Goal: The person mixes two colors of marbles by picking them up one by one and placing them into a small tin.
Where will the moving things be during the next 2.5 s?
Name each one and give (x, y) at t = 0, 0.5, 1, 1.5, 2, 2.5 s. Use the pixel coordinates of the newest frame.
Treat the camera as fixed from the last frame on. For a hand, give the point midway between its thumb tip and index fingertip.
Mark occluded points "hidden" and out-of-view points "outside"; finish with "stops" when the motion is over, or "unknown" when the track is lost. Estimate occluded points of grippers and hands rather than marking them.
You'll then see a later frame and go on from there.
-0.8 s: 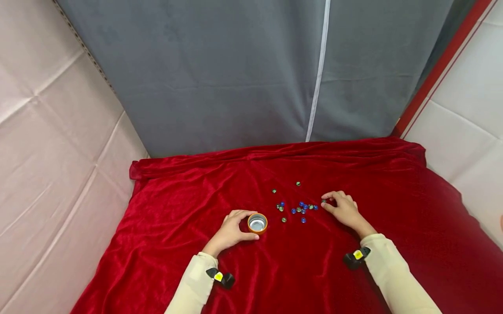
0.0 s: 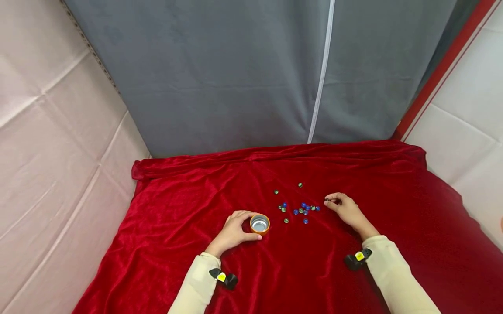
green glass marble: (326, 201) (309, 197) (281, 204) (261, 212) (260, 218) (261, 218)
right hand: (327, 201) (310, 199) (281, 206) (260, 217) (258, 221) (259, 221)

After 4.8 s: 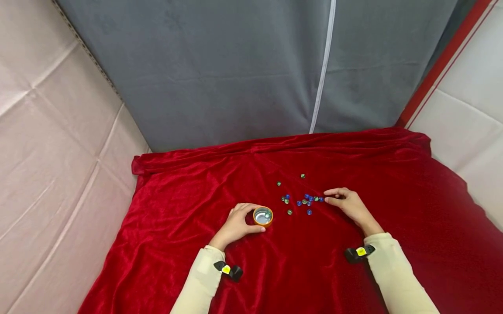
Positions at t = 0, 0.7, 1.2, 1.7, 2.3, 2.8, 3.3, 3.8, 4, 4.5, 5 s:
blue glass marble: (321, 200) (321, 199) (321, 199) (321, 198) (310, 197) (284, 201) (266, 209) (261, 213) stops
right hand: (327, 197) (324, 201) (324, 201) (324, 200) (312, 199) (285, 205) (267, 213) (261, 217) (261, 217) (262, 216) (270, 208)

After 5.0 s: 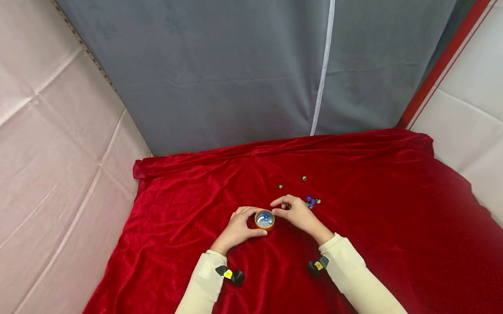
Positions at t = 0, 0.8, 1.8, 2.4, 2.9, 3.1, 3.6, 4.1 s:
green glass marble: (318, 201) (318, 201) (318, 201) (319, 200) (319, 200) (319, 200) (318, 198) (302, 199)
right hand: (272, 210) (293, 199) (320, 195) (320, 201) (320, 202) (320, 202) (318, 200) (303, 201)

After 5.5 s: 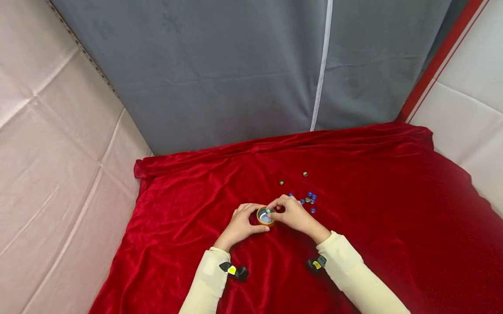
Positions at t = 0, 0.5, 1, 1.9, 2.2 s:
right hand: (268, 216) (270, 215) (283, 208) (310, 203) (313, 205)

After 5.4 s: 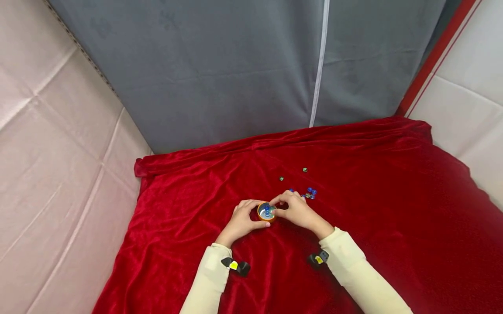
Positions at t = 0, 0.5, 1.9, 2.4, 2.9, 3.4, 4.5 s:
blue glass marble: (314, 192) hidden (315, 191) (315, 190) (311, 190) (292, 195) (268, 208)
right hand: (271, 211) (295, 196) (317, 192) (316, 192) (312, 192) (292, 199) (266, 213)

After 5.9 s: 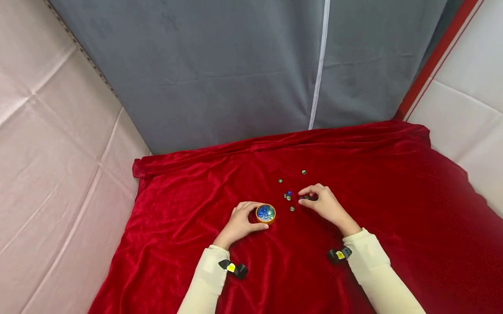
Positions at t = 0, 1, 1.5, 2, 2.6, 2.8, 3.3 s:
blue glass marble: hidden (311, 199) (311, 199) (310, 197) (290, 199) (280, 203) (272, 209)
right hand: (300, 199) (313, 201) (313, 201) (311, 199) (290, 202) (280, 207) (271, 214)

